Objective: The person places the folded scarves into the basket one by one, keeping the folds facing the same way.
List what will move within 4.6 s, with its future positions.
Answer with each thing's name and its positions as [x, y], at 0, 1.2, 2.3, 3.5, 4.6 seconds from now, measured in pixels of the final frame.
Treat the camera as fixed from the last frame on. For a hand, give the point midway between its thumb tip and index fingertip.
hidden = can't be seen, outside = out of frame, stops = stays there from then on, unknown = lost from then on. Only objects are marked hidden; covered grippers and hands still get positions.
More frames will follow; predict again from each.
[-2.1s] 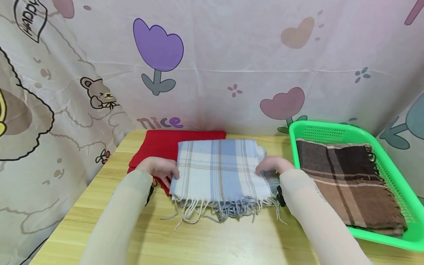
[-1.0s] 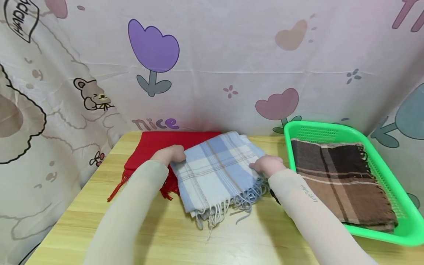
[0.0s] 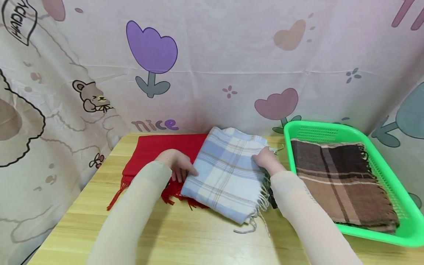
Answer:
blue and white plaid scarf: [227, 172] [231, 170] [230, 167] [240, 155] [272, 153]
left hand: [191, 175] [199, 161] [203, 150] [207, 132] [235, 127]
right hand: [257, 150] [255, 157] [251, 151] [258, 135] [290, 132]

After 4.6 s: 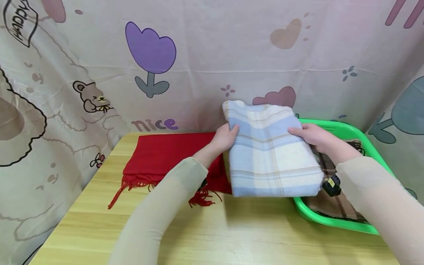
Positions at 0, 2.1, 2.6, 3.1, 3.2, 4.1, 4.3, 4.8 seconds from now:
blue and white plaid scarf: [270, 150] [345, 165] [346, 166] [342, 165] stops
left hand: [233, 126] [300, 139] [298, 140] [319, 162] [321, 166] [314, 164] [297, 150] [247, 136]

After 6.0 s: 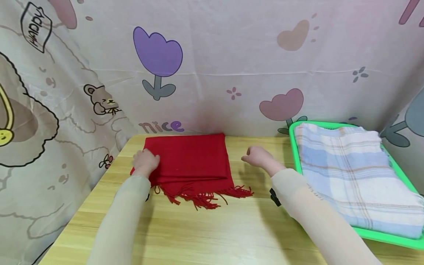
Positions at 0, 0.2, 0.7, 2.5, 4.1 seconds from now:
red fringed scarf: [186, 164] [187, 164] [189, 165] [224, 174] [228, 185]
left hand: [146, 156] [140, 165] [146, 170] [189, 177] [202, 180]
right hand: [242, 159] [240, 163] [235, 165] unknown

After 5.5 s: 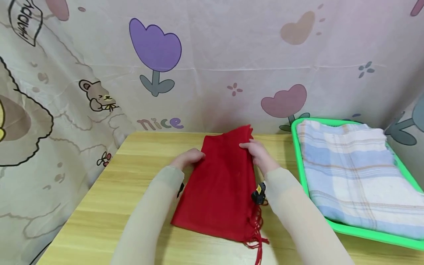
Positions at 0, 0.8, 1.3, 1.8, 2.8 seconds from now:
red fringed scarf: [221, 183] [223, 183] [227, 180] [228, 177] [242, 160]
left hand: [198, 161] [195, 171] [199, 156] [198, 146] [203, 124]
right hand: [237, 145] [238, 162] [248, 159] [247, 150] [260, 126]

